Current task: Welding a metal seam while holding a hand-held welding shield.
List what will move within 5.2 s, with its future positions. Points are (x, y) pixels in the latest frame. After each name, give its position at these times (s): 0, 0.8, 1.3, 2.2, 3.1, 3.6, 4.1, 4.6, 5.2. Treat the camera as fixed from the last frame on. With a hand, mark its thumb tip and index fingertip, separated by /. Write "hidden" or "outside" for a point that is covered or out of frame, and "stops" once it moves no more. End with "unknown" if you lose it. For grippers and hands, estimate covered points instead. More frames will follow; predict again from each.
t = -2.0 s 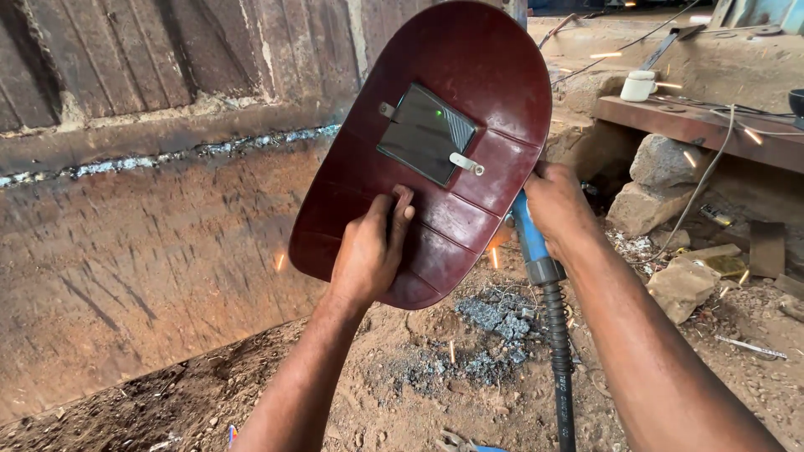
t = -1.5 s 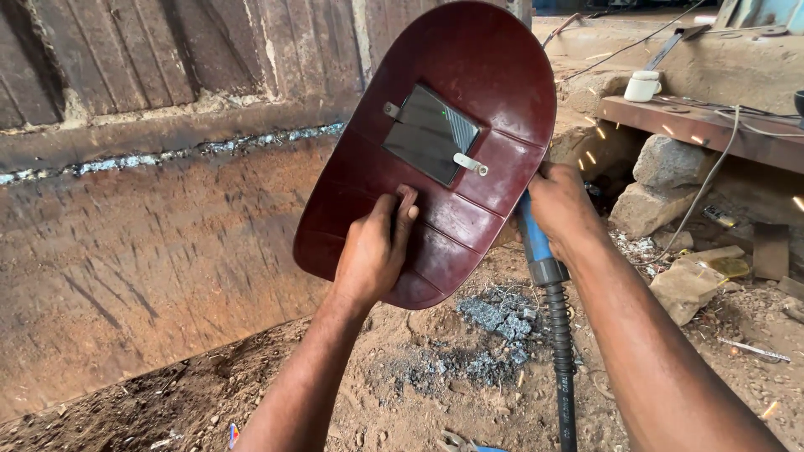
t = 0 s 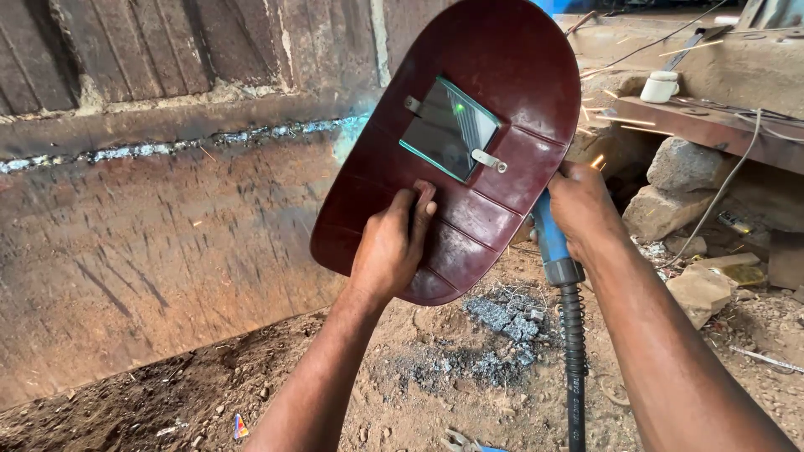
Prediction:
maroon hand-held welding shield: (450, 151) (451, 150) (452, 147) (195, 113) (244, 122) (318, 135) (398, 156) stops
blue-handled welding torch: (549, 230) (551, 229) (550, 228) (553, 211) (471, 246) (471, 242) (476, 252) stops
left hand: (431, 203)/(418, 204) (434, 201)/(422, 199) (433, 194)/(420, 192) (216, 138)/(238, 172) (251, 153)/(269, 185) (308, 177)/(299, 183) (382, 199)/(368, 208) (385, 197)/(372, 206) (387, 196)/(375, 201)
right hand: (535, 161)/(526, 181) (538, 160)/(529, 183) (541, 170)/(529, 178) (555, 169)/(536, 178) (470, 206)/(455, 210) (471, 201)/(457, 209) (474, 200)/(462, 213) (475, 205)/(462, 204) (477, 205)/(464, 211)

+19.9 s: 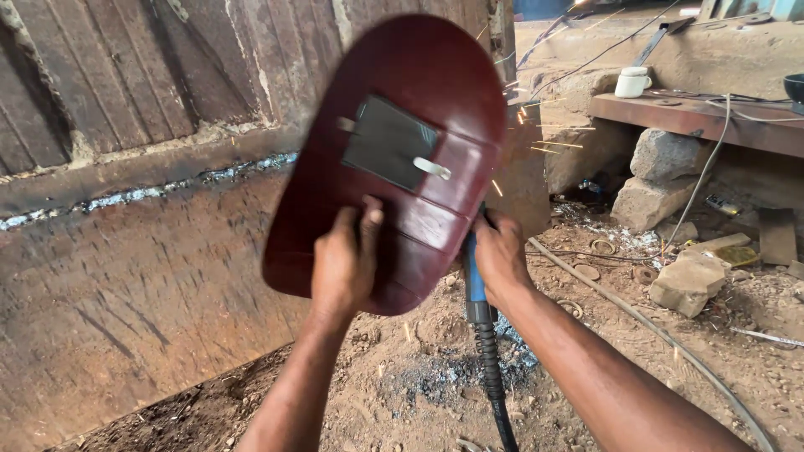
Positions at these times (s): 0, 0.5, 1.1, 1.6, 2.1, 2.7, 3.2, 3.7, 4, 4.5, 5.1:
maroon hand-held welding shield: (387, 164) (133, 168) (191, 169) (185, 167) (329, 162) (372, 172) (375, 170) (272, 146) (226, 153) (243, 133) (293, 136)
blue-handled welding torch: (472, 261) (522, 234) (492, 247) (467, 258) (462, 257) (464, 261) (465, 264) (484, 248) (553, 219) (500, 244) (494, 229)
left hand: (380, 211)/(370, 216) (157, 206)/(192, 221) (215, 203)/(241, 223) (211, 202)/(240, 228) (320, 210)/(314, 213) (358, 221)/(349, 233) (361, 220)/(351, 232) (293, 193)/(291, 203) (245, 195)/(267, 223) (279, 183)/(305, 204) (306, 183)/(323, 201)
right hand: (474, 217)/(463, 217) (520, 189)/(512, 198) (489, 202)/(478, 212) (460, 214)/(446, 220) (451, 212)/(442, 224) (450, 213)/(442, 222) (454, 213)/(441, 225) (476, 200)/(468, 214) (549, 181)/(553, 185) (495, 205)/(493, 208) (492, 182)/(490, 199)

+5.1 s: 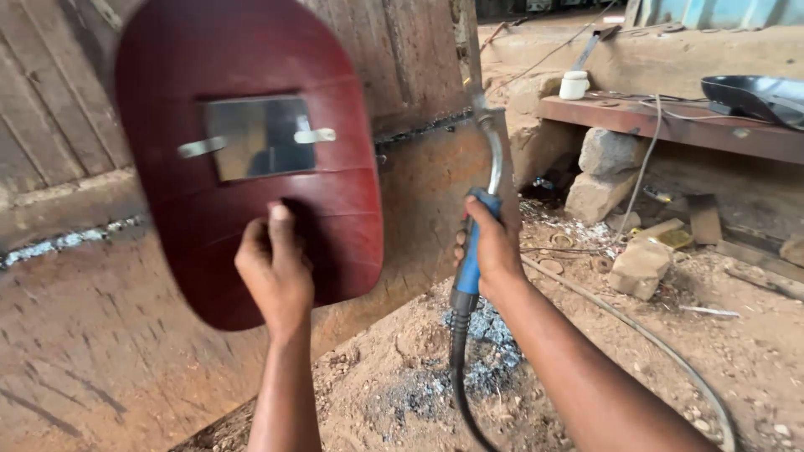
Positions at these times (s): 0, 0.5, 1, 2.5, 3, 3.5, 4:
maroon hand-held welding shield: (255, 158) (261, 172) (282, 178) (408, 185) stops
blue-handled welding torch: (474, 245) (478, 276) (473, 272) (471, 290) stops
left hand: (273, 209)/(292, 227) (276, 206)/(296, 233) (291, 216)/(308, 240) (397, 228)/(384, 236) (396, 228)/(382, 240) stops
right hand: (470, 197)/(468, 214) (483, 218)/(456, 255) (478, 212)/(452, 251) (464, 229)/(449, 250) stops

